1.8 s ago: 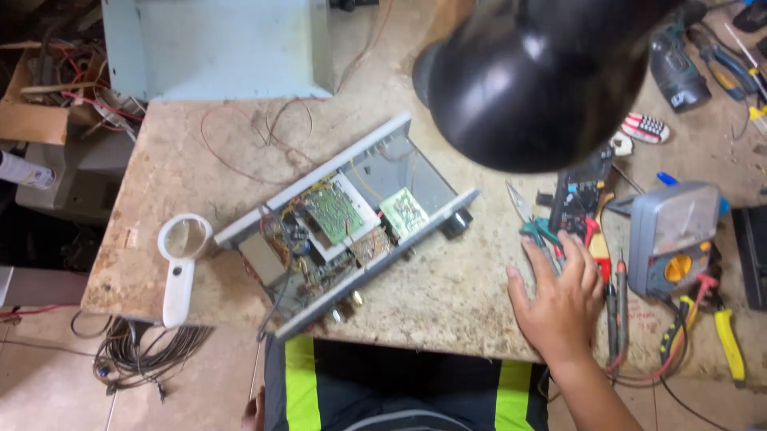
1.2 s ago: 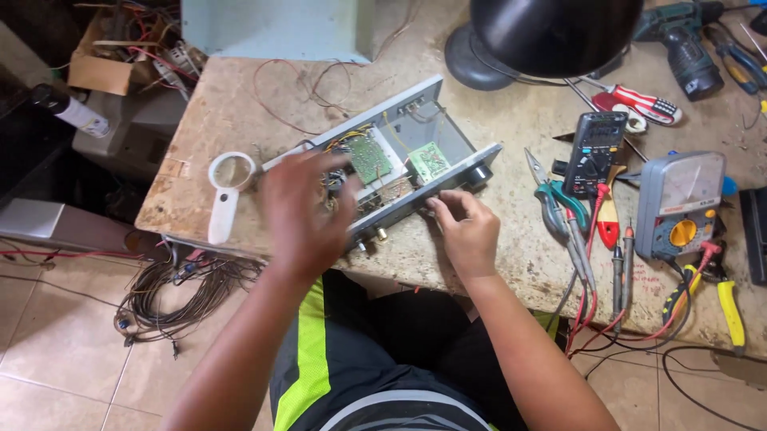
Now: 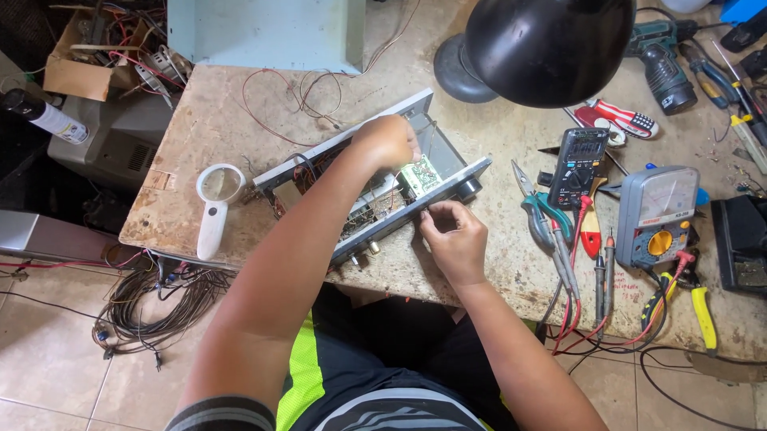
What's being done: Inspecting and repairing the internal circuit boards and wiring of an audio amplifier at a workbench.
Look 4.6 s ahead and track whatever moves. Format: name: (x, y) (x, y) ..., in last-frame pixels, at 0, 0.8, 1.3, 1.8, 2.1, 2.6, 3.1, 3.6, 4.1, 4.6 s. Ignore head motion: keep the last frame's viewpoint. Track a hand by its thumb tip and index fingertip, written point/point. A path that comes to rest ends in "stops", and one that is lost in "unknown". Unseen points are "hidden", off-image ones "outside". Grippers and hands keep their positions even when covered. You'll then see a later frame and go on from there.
left hand: (418, 162)/(416, 163) (154, 164)/(157, 170) (155, 173)/(147, 169) (166, 176)/(151, 171) (172, 177)/(156, 172) (178, 178)/(160, 171) (180, 179)/(163, 173) (181, 179)/(165, 173) (179, 179)/(170, 172) (394, 164)/(391, 147)
right hand: (423, 214)/(429, 210) (424, 214)/(426, 205) (435, 222)/(437, 213) (429, 217)/(432, 210) (428, 218)/(429, 209) (428, 217)/(430, 211) (439, 223)/(443, 210) (413, 133)/(404, 124) (446, 122)/(440, 112) (433, 216)/(436, 181)

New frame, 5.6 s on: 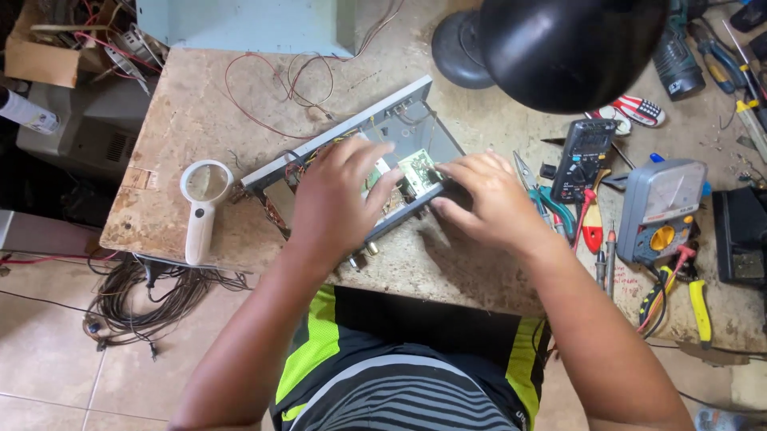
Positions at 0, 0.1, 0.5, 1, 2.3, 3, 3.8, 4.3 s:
left hand: (393, 173)/(386, 146) (358, 212)/(353, 201) (297, 281)/(247, 228) (257, 263)/(274, 248) (302, 261)/(264, 217) (285, 266)/(291, 239) (287, 264)/(291, 245) (288, 251)/(282, 234)
right hand: (437, 205)/(438, 169) (443, 183)/(441, 161) (426, 182)/(439, 162) (449, 192)/(443, 177) (460, 191)/(450, 180) (457, 191)/(450, 182) (472, 186)/(458, 177) (442, 184)/(434, 186)

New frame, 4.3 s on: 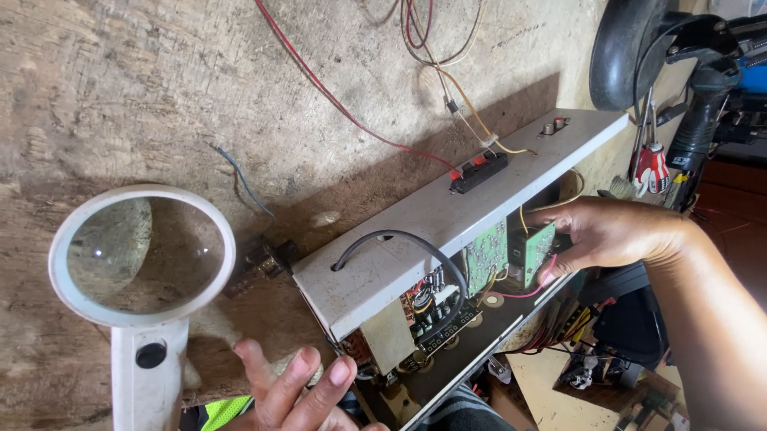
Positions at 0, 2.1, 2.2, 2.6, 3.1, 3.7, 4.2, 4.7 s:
left hand: outside/(357, 390) (243, 388)/(237, 386) unknown
right hand: (543, 282)/(509, 252) (554, 283)/(546, 280) (545, 284)/(540, 292) (544, 276)/(541, 287) (569, 276)/(548, 243) (539, 338)/(551, 298) (522, 378)/(541, 332) (525, 358)/(547, 318)

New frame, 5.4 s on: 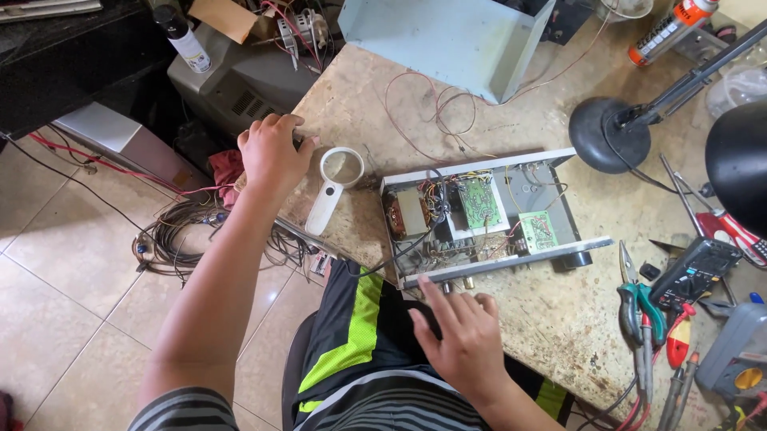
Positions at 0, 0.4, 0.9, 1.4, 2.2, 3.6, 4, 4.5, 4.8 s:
open grey amplifier chassis: (485, 219) (484, 220) (497, 226) (496, 244) (490, 246) (501, 245) (491, 241) (491, 237) (487, 236)
black power plug with cord: (295, 138) (291, 143) (286, 151) stops
left hand: (311, 139)/(299, 122) (338, 147)/(329, 129) (413, 233)/(402, 229) (496, 361)/(488, 350) (446, 189)/(424, 149) (519, 153)/(480, 112) (499, 160)/(463, 123) (508, 154)/(473, 115) (503, 155)/(470, 118)
right hand: (410, 315)/(419, 279) (394, 290)/(406, 275) (456, 319)/(465, 302) (590, 335)/(605, 318) (594, 318)/(595, 316) (607, 308)/(593, 305) (602, 312)/(591, 309) stops

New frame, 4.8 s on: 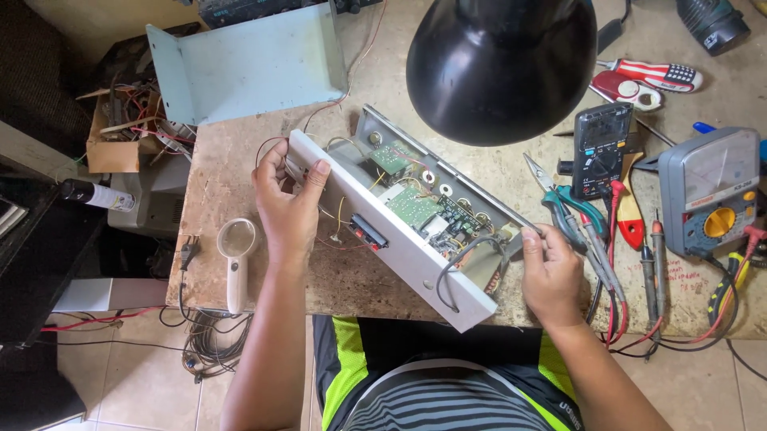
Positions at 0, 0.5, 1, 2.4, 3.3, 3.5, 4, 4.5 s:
open grey amplifier chassis: (405, 218) (400, 232) (397, 231) (401, 233) (403, 231) (403, 231) (401, 230) (392, 234)
left hand: (324, 164)/(283, 147) (311, 213)/(279, 189) (307, 221)/(277, 196) (364, 207)/(354, 180) (363, 207)/(350, 177) (363, 207)/(350, 177) (377, 207)/(351, 157) (379, 202)/(354, 154)
right hand: (526, 236)/(522, 235) (514, 246)/(517, 242) (505, 250)/(514, 246) (502, 254)/(511, 249) (506, 255)/(511, 249) (505, 255)/(510, 250) (503, 255)/(508, 247) (410, 187)/(415, 167)

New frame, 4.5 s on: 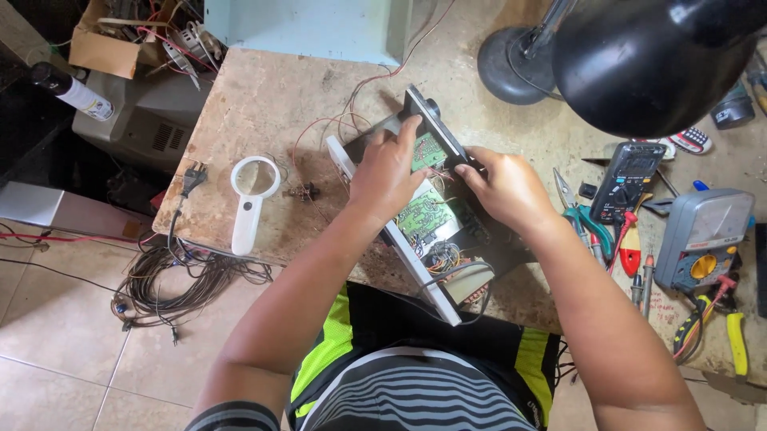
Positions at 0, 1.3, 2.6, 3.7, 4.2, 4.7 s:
left hand: (424, 176)/(416, 120) (417, 169)/(407, 129) (422, 171)/(406, 138) (423, 167)/(410, 143) (394, 169)/(404, 137) (399, 163)/(410, 130)
right hand: (463, 168)/(467, 151) (467, 166)/(468, 150) (445, 150)/(452, 140) (448, 148)/(451, 140) (446, 183)/(439, 174) (447, 189)/(433, 176)

